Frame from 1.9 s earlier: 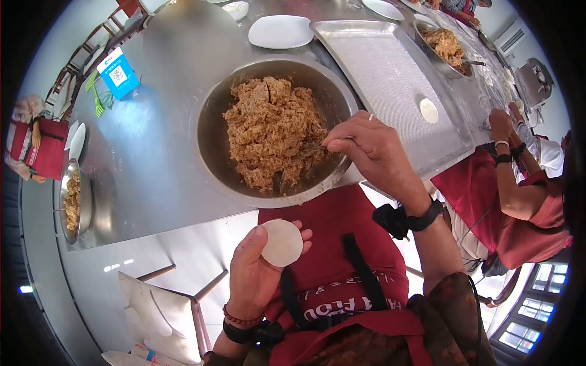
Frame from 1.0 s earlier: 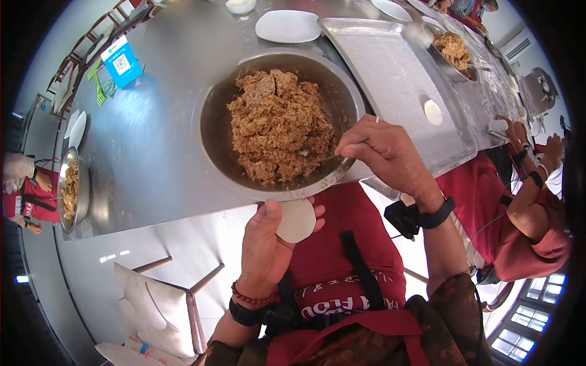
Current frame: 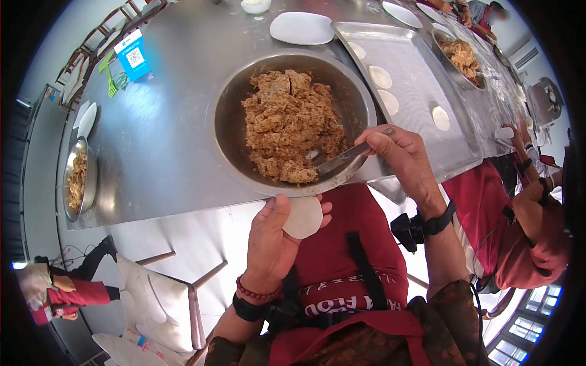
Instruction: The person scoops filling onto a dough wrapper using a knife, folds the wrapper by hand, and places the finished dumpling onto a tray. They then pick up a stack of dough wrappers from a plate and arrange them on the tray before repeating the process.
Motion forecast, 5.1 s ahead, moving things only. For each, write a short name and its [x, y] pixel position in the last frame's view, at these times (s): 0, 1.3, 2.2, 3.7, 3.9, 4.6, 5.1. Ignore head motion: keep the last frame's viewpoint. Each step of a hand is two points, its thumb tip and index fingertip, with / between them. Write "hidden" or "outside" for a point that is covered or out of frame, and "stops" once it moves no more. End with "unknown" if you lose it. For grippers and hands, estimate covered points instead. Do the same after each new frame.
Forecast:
metal filling knife: [344, 156] [318, 158] [351, 137] [332, 149] [330, 150] [333, 155] [328, 206]
round dumpling wrapper: [302, 216] [284, 215] [285, 215] [288, 214] stops
left hand: [280, 194]/[304, 190] [261, 193]/[287, 187] [263, 191]/[286, 189] [264, 190]/[285, 195] [263, 190]/[286, 192] [256, 189]/[291, 181] [254, 188]/[292, 180]
right hand: [370, 137]/[359, 144] [342, 145]/[330, 147] [371, 134]/[368, 132] [346, 142]/[344, 141] [344, 142]/[341, 142] [353, 138]/[342, 144] [352, 226]/[351, 206]

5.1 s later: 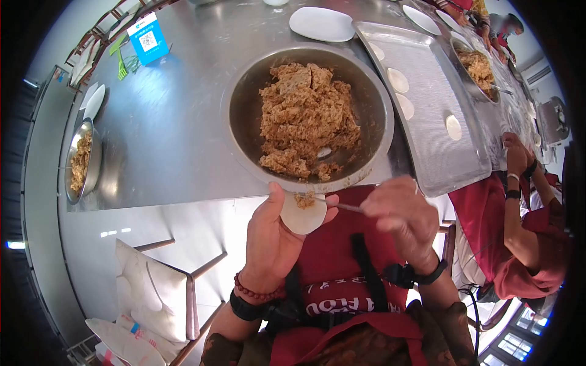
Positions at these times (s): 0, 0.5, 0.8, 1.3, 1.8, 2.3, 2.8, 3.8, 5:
metal filling knife: [346, 207] [367, 206] [356, 153] [364, 163] [358, 215] [378, 198] [350, 240] [375, 160] [350, 238]
round dumpling wrapper: [303, 212] [305, 214] [310, 214] [315, 211] [314, 212] [320, 214] stops
left hand: [269, 182]/[308, 176] [272, 188]/[308, 184] [278, 187]/[312, 184] [283, 182]/[316, 176] [282, 183]/[317, 179] [289, 186]/[322, 180] [291, 192]/[328, 192] [287, 195]/[324, 193] [290, 197]/[324, 190]
right hand: [369, 228]/[369, 209] [398, 235]/[400, 219] [376, 152]/[372, 147] [390, 155]/[378, 156] [374, 248]/[376, 225] [412, 218]/[404, 207] [363, 266]/[363, 260] [390, 168]/[389, 158] [367, 268]/[369, 255]

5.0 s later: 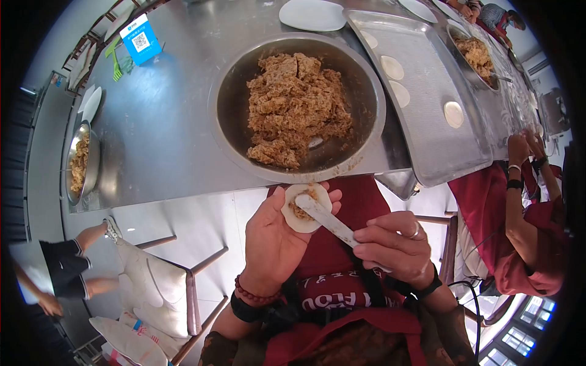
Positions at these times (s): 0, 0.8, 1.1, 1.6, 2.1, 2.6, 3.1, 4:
metal filling knife: [340, 230] [343, 229] [367, 178] [350, 152] stops
round dumpling wrapper: [306, 208] [310, 209] [312, 214] [315, 221] [337, 226] [345, 226] [341, 227] [351, 224]
left hand: [277, 188]/[313, 180] [282, 187]/[320, 181] [281, 191]/[320, 188] [280, 196]/[325, 191] [299, 203]/[338, 197] [358, 240]/[351, 203] [353, 233]/[352, 207] [349, 237]/[354, 201]
right hand: [358, 262]/[359, 248] [361, 265]/[362, 251] [386, 207]/[392, 190] [368, 176]/[372, 150] [351, 249]/[360, 242] [354, 238]/[362, 227] [352, 228]/[359, 217] [371, 219]/[362, 203]

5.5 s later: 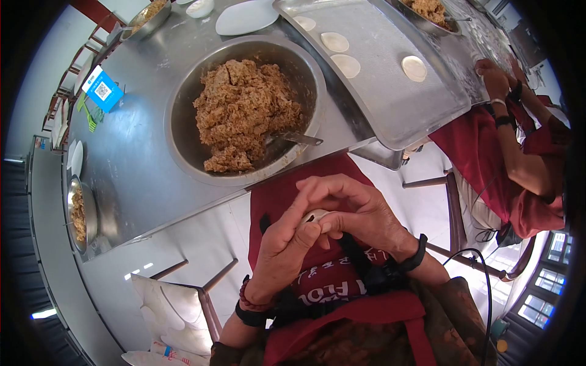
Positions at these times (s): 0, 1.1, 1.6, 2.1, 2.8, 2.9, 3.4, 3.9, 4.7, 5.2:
round dumpling wrapper: [315, 218] [309, 227] [312, 206] [312, 204] [307, 212] [303, 214] [308, 220] stops
left hand: [317, 222]/[318, 186] [274, 197]/[325, 199] [280, 203]/[313, 197] [300, 214]/[297, 201] [281, 205]/[313, 200] [285, 205]/[318, 202] stops
right hand: [322, 220]/[314, 208] [320, 230]/[312, 217] [324, 206]/[320, 201] [325, 204]/[321, 199] [320, 211]/[317, 205] [317, 217]/[314, 208] [313, 230]/[313, 213] [312, 228]/[307, 209] stops

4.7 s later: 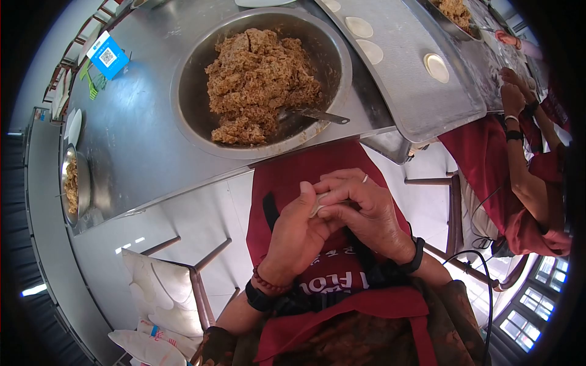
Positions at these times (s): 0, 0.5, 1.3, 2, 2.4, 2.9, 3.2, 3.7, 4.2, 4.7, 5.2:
round dumpling wrapper: [320, 204] [320, 202] [331, 202] [327, 209] [328, 210] [327, 210] [326, 207] [326, 202] [330, 203] stops
left hand: [303, 184]/[337, 182] [300, 184]/[334, 184] [308, 190]/[336, 187] [289, 180]/[339, 181] unknown
right hand: [325, 210]/[327, 199] [325, 208]/[326, 199] [327, 212]/[325, 191] [327, 218]/[320, 203] [327, 220]/[322, 207] [326, 221]/[319, 207] [328, 220]/[320, 207] [329, 212]/[323, 199] [335, 208]/[329, 197] [334, 219]/[328, 198] [333, 220]/[328, 196]

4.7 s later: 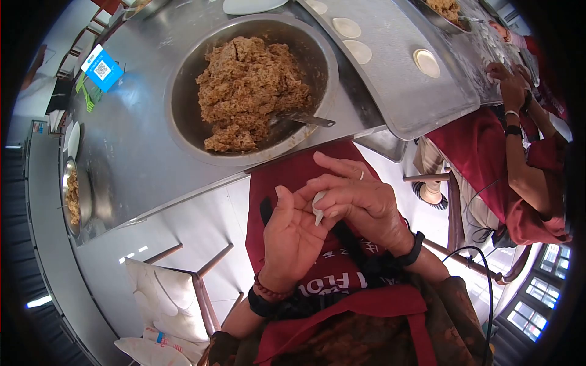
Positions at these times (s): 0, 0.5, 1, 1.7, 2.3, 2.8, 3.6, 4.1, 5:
round dumpling wrapper: [320, 205] [322, 202] [314, 195] [318, 197] [339, 225] [346, 211] [407, 102] [397, 119] hidden
left hand: [275, 189]/[320, 181] [277, 188]/[319, 172] [265, 179]/[302, 163] [258, 184]/[298, 164] [272, 204]/[333, 184] [304, 182]/[355, 179] [347, 148]/[377, 160] [346, 148]/[374, 159] [352, 168]/[380, 181]
right hand: [325, 219]/[319, 199] [324, 220]/[317, 197] [320, 210]/[316, 184] [334, 196]/[338, 174] [353, 228]/[356, 206] [356, 228]/[350, 214] [413, 101]/[410, 96] [402, 120]/[399, 114] [389, 126]/[386, 122]

